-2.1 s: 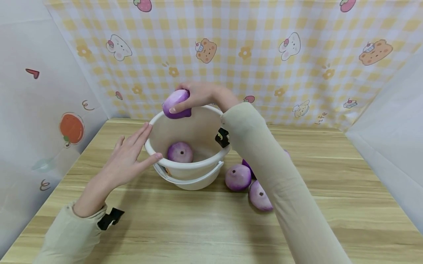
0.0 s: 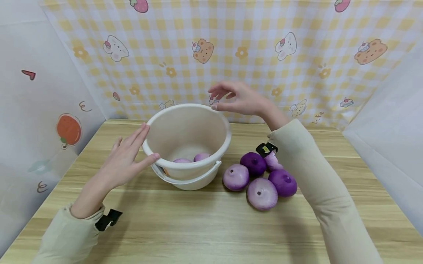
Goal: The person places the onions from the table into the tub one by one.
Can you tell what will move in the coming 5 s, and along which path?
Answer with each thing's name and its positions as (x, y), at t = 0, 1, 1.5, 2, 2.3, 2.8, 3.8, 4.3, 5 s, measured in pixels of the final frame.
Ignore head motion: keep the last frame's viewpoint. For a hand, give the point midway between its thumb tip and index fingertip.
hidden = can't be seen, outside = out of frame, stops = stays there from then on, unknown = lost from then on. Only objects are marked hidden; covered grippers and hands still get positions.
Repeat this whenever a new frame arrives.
right hand: (209, 99) (234, 117) (247, 126) (257, 134) (262, 138) (273, 143) (277, 151) (277, 154) (275, 156)

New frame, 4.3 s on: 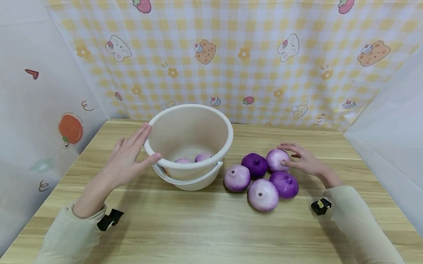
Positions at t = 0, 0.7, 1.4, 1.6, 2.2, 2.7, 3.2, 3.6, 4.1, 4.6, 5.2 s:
purple onion with pale base: (278, 160) (278, 160) (278, 159) (278, 160) (279, 159) (282, 158) (284, 157) (285, 157) (285, 156) (287, 152) (288, 143)
right hand: (280, 156) (277, 158) (276, 157) (277, 155) (278, 154) (281, 152) (282, 151) (283, 151) (283, 151) (284, 147) (285, 138)

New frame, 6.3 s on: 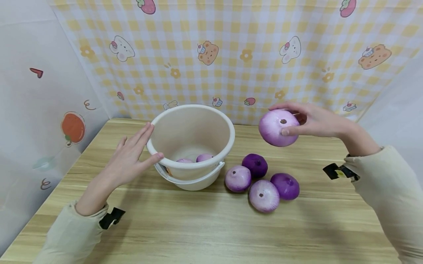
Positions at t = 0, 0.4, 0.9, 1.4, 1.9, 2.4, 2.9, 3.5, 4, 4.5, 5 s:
purple onion with pale base: (279, 128) (272, 124) (263, 115) (253, 109) (239, 105) (222, 100) (206, 98) (193, 100) (187, 101) (184, 105) (187, 150)
right hand: (274, 122) (267, 117) (257, 108) (248, 102) (233, 97) (215, 91) (198, 88) (184, 91) (178, 93) (177, 95) (182, 91)

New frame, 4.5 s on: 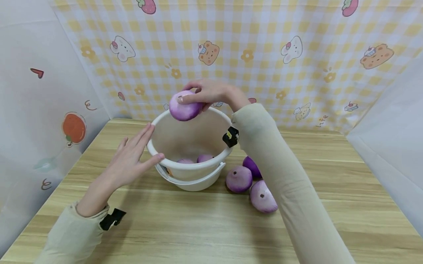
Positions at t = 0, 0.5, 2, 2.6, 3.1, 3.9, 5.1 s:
purple onion with pale base: (185, 106) (187, 151) stops
right hand: (177, 96) (182, 91) (228, 102) (242, 117) (251, 135) (261, 150) (258, 163)

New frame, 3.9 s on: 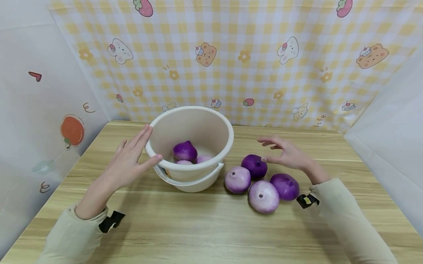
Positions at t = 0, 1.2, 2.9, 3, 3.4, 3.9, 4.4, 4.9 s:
dark purple onion: (254, 166) (254, 166) (253, 164) (253, 164) (255, 164) (257, 163) (259, 163) (262, 163)
right hand: (259, 150) (256, 163) (253, 164) (253, 164) (255, 163) (257, 162) (260, 162) (263, 162)

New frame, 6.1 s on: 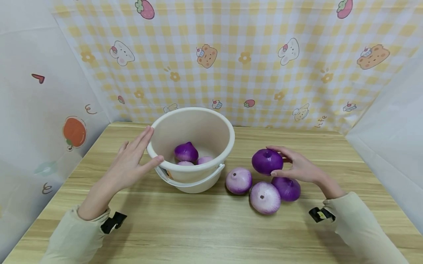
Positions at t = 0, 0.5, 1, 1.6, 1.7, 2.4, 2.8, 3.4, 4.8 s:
dark purple onion: (267, 161) (268, 160) (268, 157) (269, 151) (269, 150) (266, 146) (263, 141) (257, 129) (235, 106)
right hand: (269, 161) (269, 159) (270, 156) (271, 150) (271, 149) (269, 146) (265, 140) (259, 127) (235, 102)

